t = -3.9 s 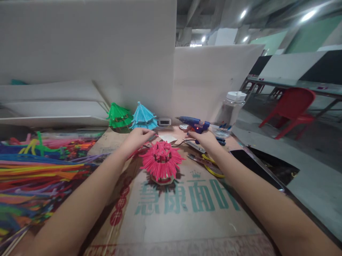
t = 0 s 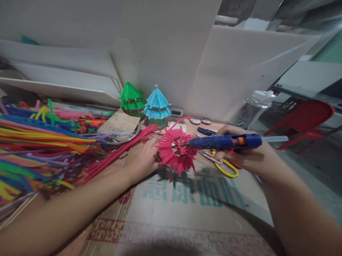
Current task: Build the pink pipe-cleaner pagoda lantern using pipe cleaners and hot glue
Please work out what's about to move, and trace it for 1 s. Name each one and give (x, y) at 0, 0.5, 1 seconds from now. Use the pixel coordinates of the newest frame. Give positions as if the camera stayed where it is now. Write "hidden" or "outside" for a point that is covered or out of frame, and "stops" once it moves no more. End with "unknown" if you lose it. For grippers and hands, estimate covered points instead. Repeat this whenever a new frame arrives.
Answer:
blue hot glue gun: (228, 142) (229, 141) (230, 135)

